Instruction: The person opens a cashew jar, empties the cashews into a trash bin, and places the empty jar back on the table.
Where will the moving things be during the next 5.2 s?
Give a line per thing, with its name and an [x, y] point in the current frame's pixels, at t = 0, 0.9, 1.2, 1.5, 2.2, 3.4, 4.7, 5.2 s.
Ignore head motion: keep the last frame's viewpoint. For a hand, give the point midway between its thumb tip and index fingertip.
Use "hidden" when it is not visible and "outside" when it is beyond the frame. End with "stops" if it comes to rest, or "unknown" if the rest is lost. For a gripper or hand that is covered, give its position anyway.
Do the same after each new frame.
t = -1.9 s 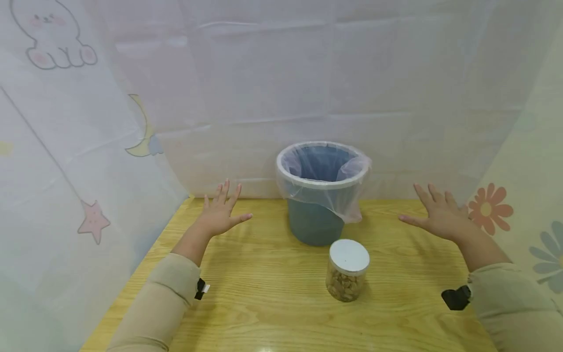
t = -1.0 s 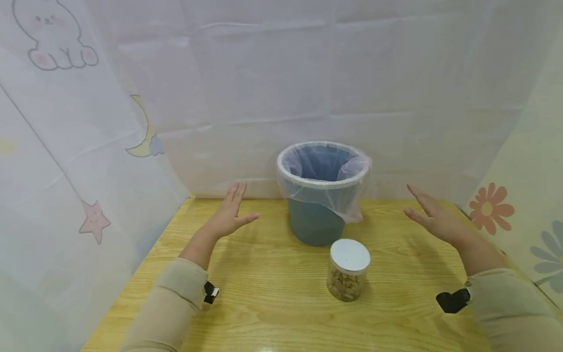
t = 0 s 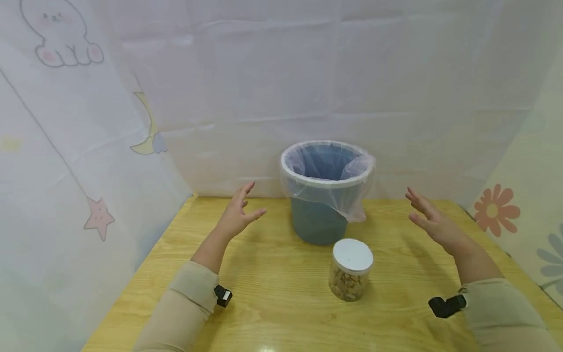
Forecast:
left hand: [265, 196] [276, 209] [278, 211] [282, 213] [294, 219] [322, 232] [339, 248] [343, 251]
right hand: [416, 201] [405, 219] [404, 223] [400, 224] [391, 233] [378, 241] [366, 259] [364, 268]

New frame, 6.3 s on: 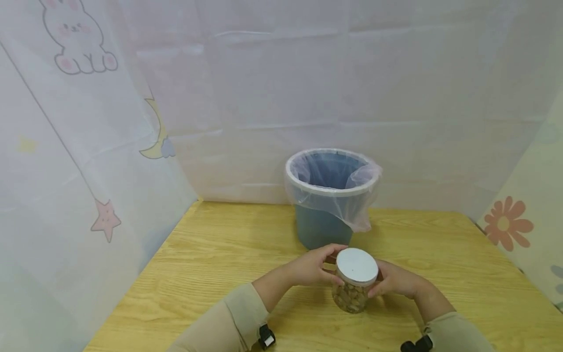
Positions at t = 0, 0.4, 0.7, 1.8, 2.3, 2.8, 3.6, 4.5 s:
clear cashew jar: [354, 291] [353, 290] [353, 288] [350, 275] [347, 268] [340, 264] [338, 263] [342, 257]
white jar lid: [357, 265] [357, 265] [357, 262] [354, 248] [350, 241] [342, 237] [338, 235] [333, 230]
left hand: [353, 266] [353, 266] [353, 263] [349, 249] [345, 244] [340, 242] [338, 240] [332, 235]
right hand: [366, 277] [367, 277] [368, 274] [364, 263] [360, 257] [353, 253] [347, 252] [345, 244]

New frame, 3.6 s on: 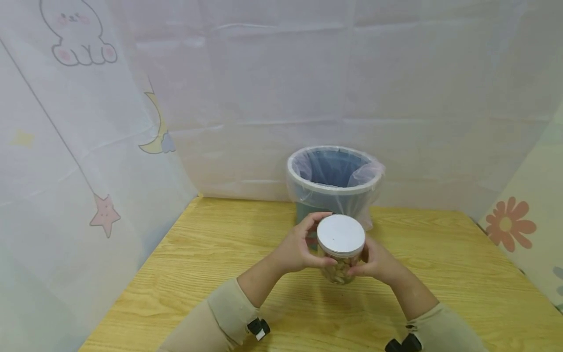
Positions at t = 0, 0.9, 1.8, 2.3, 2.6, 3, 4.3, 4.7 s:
white jar lid: [340, 234] [335, 229] [330, 233] stops
left hand: [340, 239] [334, 234] [329, 231] [333, 238] stops

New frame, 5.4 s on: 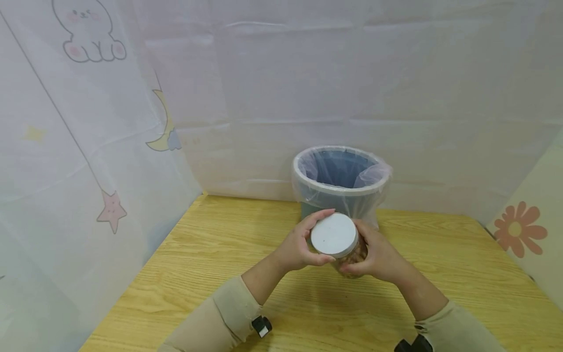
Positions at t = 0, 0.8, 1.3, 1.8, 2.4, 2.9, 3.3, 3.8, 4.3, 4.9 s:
clear cashew jar: [349, 255] [349, 249] [349, 248] [349, 248] [352, 263] [351, 267] [350, 269] [350, 269] [348, 259] [347, 244]
white jar lid: [333, 234] [333, 228] [333, 227] [336, 226] [340, 238] [340, 241] [341, 242] [341, 241] [338, 232] [333, 221]
left hand: [339, 236] [340, 230] [338, 229] [335, 227] [334, 234] [336, 236] [339, 237] [340, 238] [338, 232] [334, 221]

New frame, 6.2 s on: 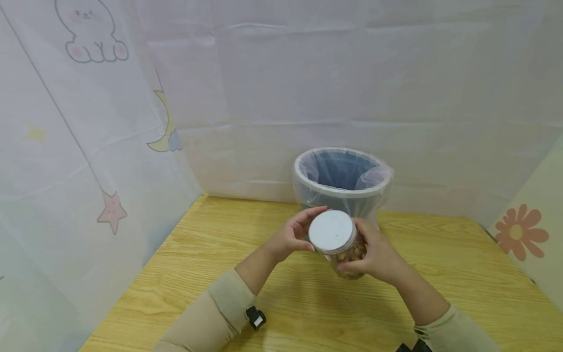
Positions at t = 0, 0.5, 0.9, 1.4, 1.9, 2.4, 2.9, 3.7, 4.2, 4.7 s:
clear cashew jar: [345, 255] [345, 263] [344, 268] [345, 265] [342, 258] [343, 250] [345, 247] [346, 252] [346, 261] [345, 265]
white jar lid: [332, 230] [332, 240] [331, 244] [331, 240] [328, 235] [329, 227] [332, 223] [334, 226] [334, 235] [334, 239]
left hand: [326, 227] [330, 233] [332, 238] [333, 237] [329, 232] [332, 228] [333, 226] [326, 227] [327, 231] [329, 232]

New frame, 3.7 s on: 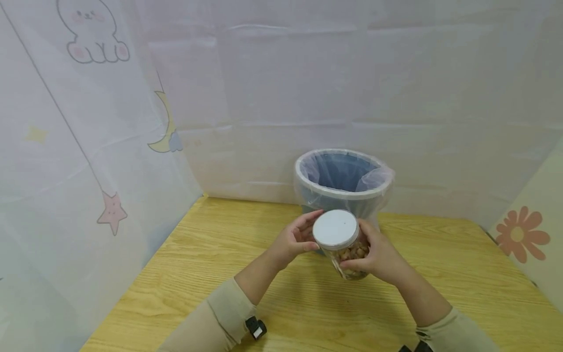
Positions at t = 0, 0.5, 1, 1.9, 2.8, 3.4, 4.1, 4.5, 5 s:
clear cashew jar: [347, 253] [347, 262] [347, 267] [345, 263] [342, 253] [343, 252] [343, 264] stops
white jar lid: [335, 228] [336, 237] [335, 240] [333, 236] [331, 228] [332, 224] [332, 237] stops

